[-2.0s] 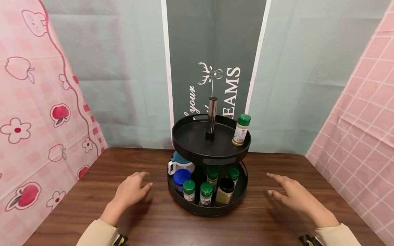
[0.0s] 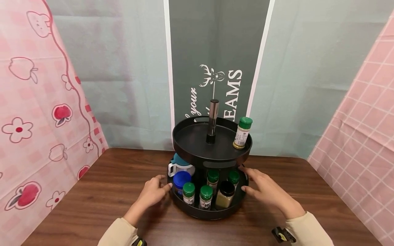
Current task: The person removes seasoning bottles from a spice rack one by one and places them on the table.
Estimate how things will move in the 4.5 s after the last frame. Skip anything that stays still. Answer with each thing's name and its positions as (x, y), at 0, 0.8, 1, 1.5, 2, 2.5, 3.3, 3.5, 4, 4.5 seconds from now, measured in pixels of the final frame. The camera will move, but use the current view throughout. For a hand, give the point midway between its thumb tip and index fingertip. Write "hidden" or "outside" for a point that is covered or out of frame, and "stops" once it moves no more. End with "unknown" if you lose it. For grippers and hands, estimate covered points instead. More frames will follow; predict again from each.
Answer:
green-capped seasoning bottle with pale yellow contents: (233, 180) (233, 180) (233, 180) (232, 180) (235, 182) (239, 179) (250, 176) (254, 176) (262, 177) (264, 183)
right hand: (246, 179) (238, 180) (236, 180) (236, 180) (239, 179) (244, 176) (255, 171) (259, 170) (268, 172) (270, 179)

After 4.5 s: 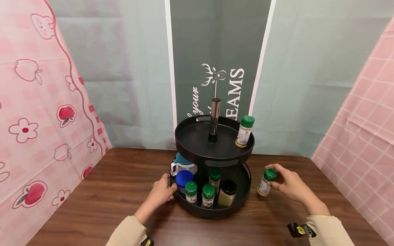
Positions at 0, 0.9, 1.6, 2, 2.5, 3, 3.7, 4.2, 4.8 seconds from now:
right hand: (272, 178) (272, 183) (271, 184) (271, 184) (268, 181) (256, 187) (240, 189) (231, 190) (228, 194)

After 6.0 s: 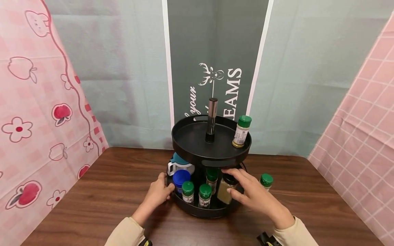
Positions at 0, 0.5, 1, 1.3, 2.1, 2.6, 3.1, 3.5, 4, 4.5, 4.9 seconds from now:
square glass spice jar with black lid: (227, 189) (228, 188) (239, 188) (246, 189) (263, 194) (276, 197) (279, 195) stops
right hand: (229, 183) (231, 182) (242, 181) (250, 182) (267, 189) (280, 192) (284, 191) (285, 191) (286, 190) (285, 188) (284, 187)

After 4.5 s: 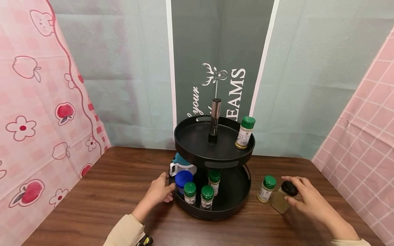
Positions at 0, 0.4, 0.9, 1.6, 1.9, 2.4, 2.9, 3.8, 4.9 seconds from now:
green-capped seasoning bottle with brown contents: (214, 182) (214, 182) (214, 182) (214, 182) (214, 182) (214, 182) (214, 182) (213, 185) (217, 190)
right hand: (289, 190) (288, 189) (279, 187) (257, 189) (246, 191) (232, 192) (223, 188) (217, 185) (219, 186)

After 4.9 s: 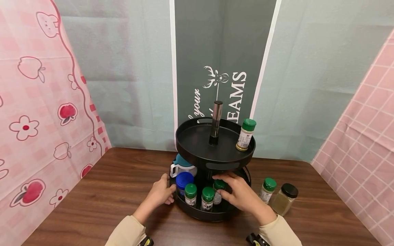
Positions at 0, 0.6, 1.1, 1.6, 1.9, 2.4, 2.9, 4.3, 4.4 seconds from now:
green-capped seasoning bottle with brown contents: (218, 191) (220, 190) (224, 190) (235, 189) (244, 189) (259, 191) (272, 196) (303, 210) (303, 210)
right hand: (220, 187) (222, 185) (226, 185) (238, 184) (248, 184) (263, 186) (276, 191) (310, 204) (310, 204)

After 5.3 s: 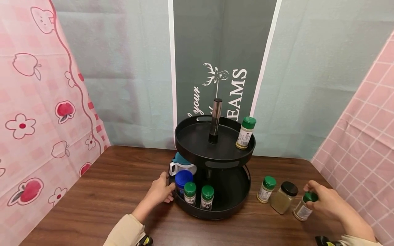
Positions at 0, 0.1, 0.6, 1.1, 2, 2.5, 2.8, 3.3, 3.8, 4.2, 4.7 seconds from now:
right hand: (313, 200) (313, 200) (312, 200) (310, 197) (296, 192) (283, 192) (279, 191) (264, 185) (253, 186) stops

